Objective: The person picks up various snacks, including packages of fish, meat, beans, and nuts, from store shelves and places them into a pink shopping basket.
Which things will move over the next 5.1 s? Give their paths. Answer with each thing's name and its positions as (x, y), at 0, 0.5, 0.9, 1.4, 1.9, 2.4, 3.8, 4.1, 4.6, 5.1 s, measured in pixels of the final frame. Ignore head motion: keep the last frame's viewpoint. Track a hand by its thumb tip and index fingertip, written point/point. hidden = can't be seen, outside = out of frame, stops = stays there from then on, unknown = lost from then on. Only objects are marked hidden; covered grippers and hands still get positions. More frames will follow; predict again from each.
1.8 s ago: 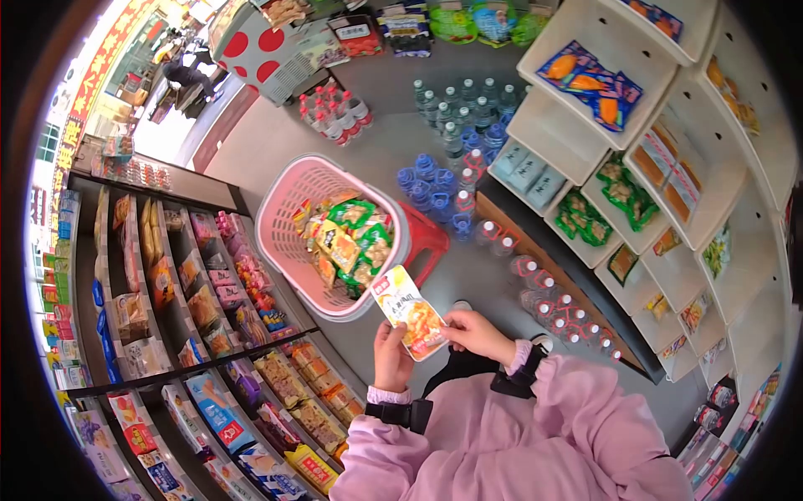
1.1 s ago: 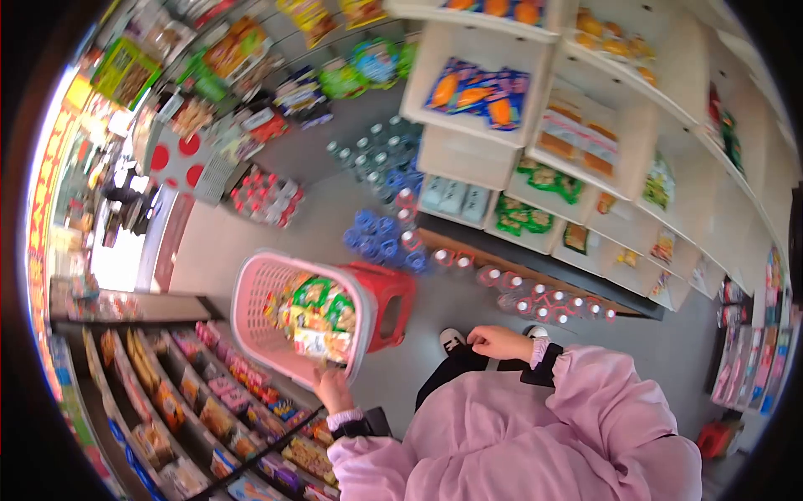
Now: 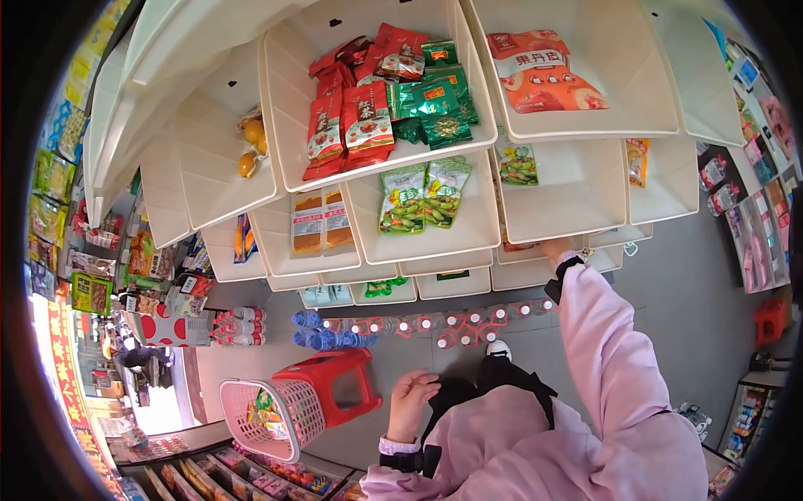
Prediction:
yellow and white snack pouch: hidden (528, 255) (441, 353) (284, 413) (275, 408) (278, 411) (270, 404) stops
yellow and white snack pouch: hidden hidden hidden hidden hidden hidden (513, 248) (495, 285) (290, 404) (226, 437)
left hand: (424, 385)/(426, 371) (427, 383)/(431, 370) (417, 372)/(434, 368) (285, 424)/(283, 414) (279, 419)/(272, 410) (271, 412)/(266, 408) (440, 357)/(444, 347) (450, 362)/(457, 353) (334, 403)/(339, 389) (261, 441)/(259, 434)
right hand: (539, 234)/(541, 229) (551, 262)/(546, 254) (457, 372)/(448, 354) (300, 424)/(293, 414) (301, 423)/(298, 416) (395, 399)/(394, 392) (522, 232)/(520, 228) (532, 294)/(532, 291) (355, 399)/(352, 391) (265, 431)/(263, 423)

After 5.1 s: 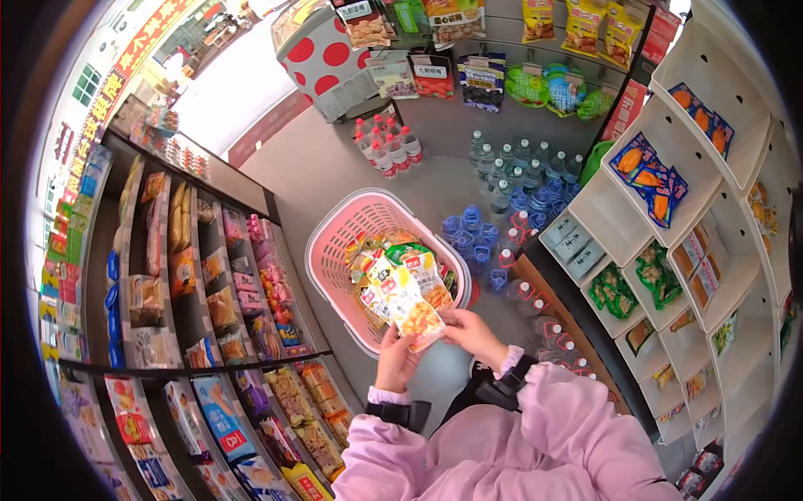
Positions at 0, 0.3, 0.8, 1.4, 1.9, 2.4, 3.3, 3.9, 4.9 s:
yellow and white snack pouch: (406, 307) (385, 252) hidden hidden hidden hidden hidden (446, 368) hidden
yellow and white snack pouch: hidden hidden hidden hidden hidden hidden (682, 435) (620, 403) (383, 265)
left hand: (413, 332)/(410, 317) (391, 276)/(386, 263) (418, 293)/(412, 284) (594, 385)/(596, 376) (623, 420)/(626, 412) (619, 428)/(619, 419) (673, 435)/(675, 435) (605, 428)/(615, 409) (386, 280)/(385, 272)
right hand: (445, 332)/(440, 316) (472, 349)/(469, 334) (541, 375)/(537, 366) (663, 402)/(660, 396) (692, 392)/(693, 387) (696, 393)/(698, 388) (673, 464)/(671, 454) (620, 421)/(616, 408) (516, 360)/(512, 347)

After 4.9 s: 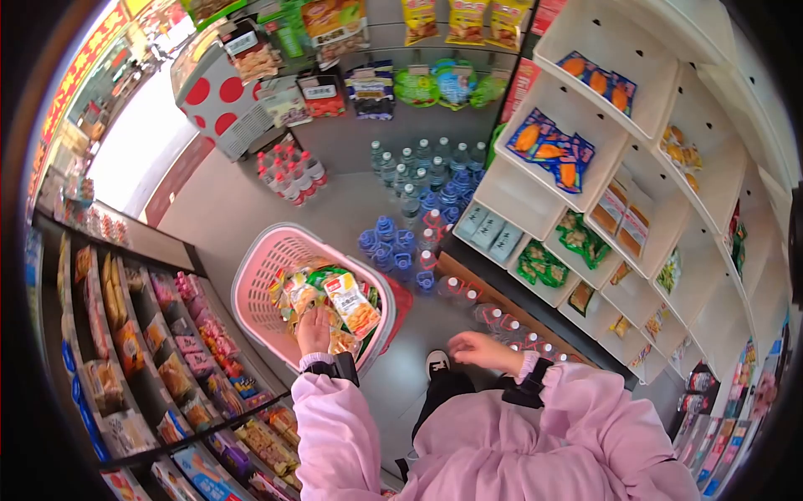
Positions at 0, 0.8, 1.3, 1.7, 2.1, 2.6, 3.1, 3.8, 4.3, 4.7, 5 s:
yellow and white snack pouch: hidden hidden hidden hidden (660, 338) (631, 364) (443, 320) (312, 272) hidden hidden hidden
left hand: (312, 312)/(309, 304) (568, 339)/(568, 329) (624, 372)/(625, 365) (612, 377)/(611, 371) (622, 370)/(622, 366) (627, 369)/(624, 365) (438, 330)/(439, 317) (313, 281)/(311, 273) (373, 310)/(372, 298) (539, 325)/(539, 315) (613, 353)/(615, 346)
right hand: (456, 358)/(449, 346) (624, 367)/(618, 362) (658, 330)/(660, 325) (657, 322)/(659, 316) (668, 341)/(665, 335) (639, 377)/(634, 371) (473, 346)/(465, 329) (352, 299)/(353, 288) (475, 331)/(469, 324) (583, 354)/(577, 350) (664, 366)/(663, 362)

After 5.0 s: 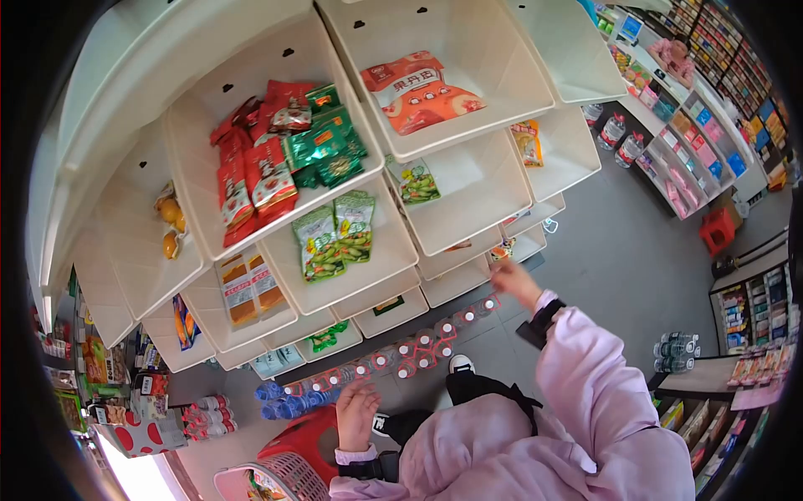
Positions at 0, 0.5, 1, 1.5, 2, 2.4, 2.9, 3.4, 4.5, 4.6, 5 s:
square white Mosaic snack pack: hidden hidden (526, 222) (469, 342) (332, 436) (280, 492) outside stops
left hand: (362, 393)/(361, 382) (398, 385)/(396, 373) (405, 380)/(405, 371) (421, 376)/(430, 369) (322, 458)/(326, 449) outside outside (280, 465)/(273, 459) (386, 400)/(385, 391) (389, 399)/(388, 391) (400, 388)/(399, 381)
right hand: (491, 275)/(489, 269) (519, 211)/(520, 200) (539, 204)/(537, 200) (498, 326)/(486, 318) (343, 436)/(345, 434) (278, 489)/(273, 483) (292, 489)/(289, 484) (370, 401)/(369, 396) (522, 207)/(523, 202) (522, 205)/(524, 200) (530, 198)/(529, 195)

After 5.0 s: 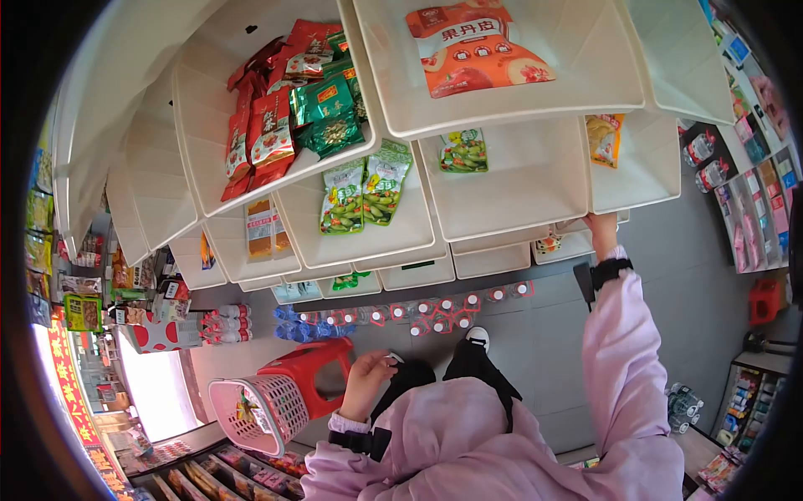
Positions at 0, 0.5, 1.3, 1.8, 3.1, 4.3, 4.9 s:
square white Mosaic snack pack: hidden (492, 314) (272, 404) (253, 404) (265, 420) stops
pale blue snack packet: hidden hidden hidden hidden (295, 281) (256, 404) (253, 400)
left hand: (384, 364)/(388, 355) (421, 359)/(432, 352) (251, 425)/(251, 415) (240, 415)/(239, 412) (283, 380)/(288, 375) (245, 417)/(250, 411) (249, 410)/(255, 407)
right hand: (592, 200)/(593, 195) (527, 324)/(525, 326) (253, 406)/(257, 403) (248, 407)/(253, 404) (291, 292)/(293, 291) (247, 404)/(249, 399) (245, 408)/(243, 397)

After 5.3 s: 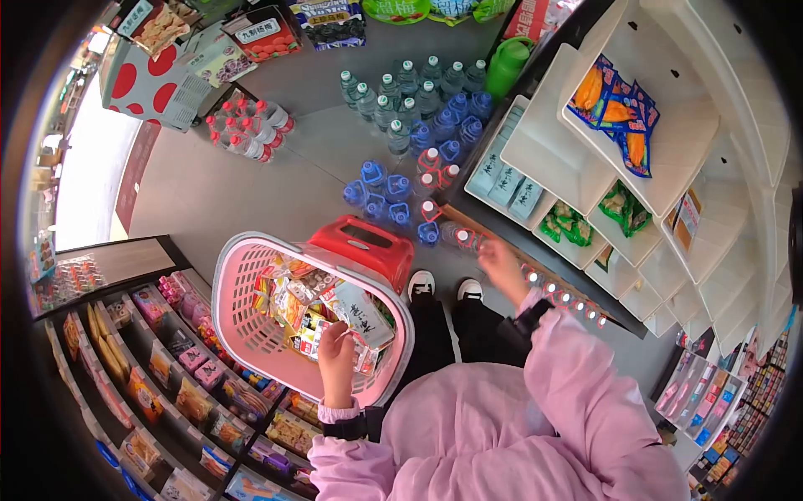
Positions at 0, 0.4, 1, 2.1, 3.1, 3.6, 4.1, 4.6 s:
pale blue snack packet: (527, 198) (527, 198) (521, 199) (286, 338) (281, 329) (281, 329) (281, 329) hidden
pale blue snack packet: (506, 185) (506, 185) (506, 185) (506, 185) (510, 177) (500, 212) (319, 312) (279, 276)
left hand: (349, 337)/(343, 324) (363, 337)/(362, 326) (376, 343)/(373, 333) (288, 349)/(294, 344) (387, 357)/(385, 345) (402, 349)/(404, 338) (321, 348)/(324, 338) (277, 305)/(278, 294)
right hand: (480, 257)/(482, 246) (516, 208)/(527, 211) (522, 203)/(528, 206) (339, 373)/(326, 350) (484, 184)/(485, 188) (505, 237)/(509, 239) (344, 337)/(349, 329) (310, 320)/(310, 296)

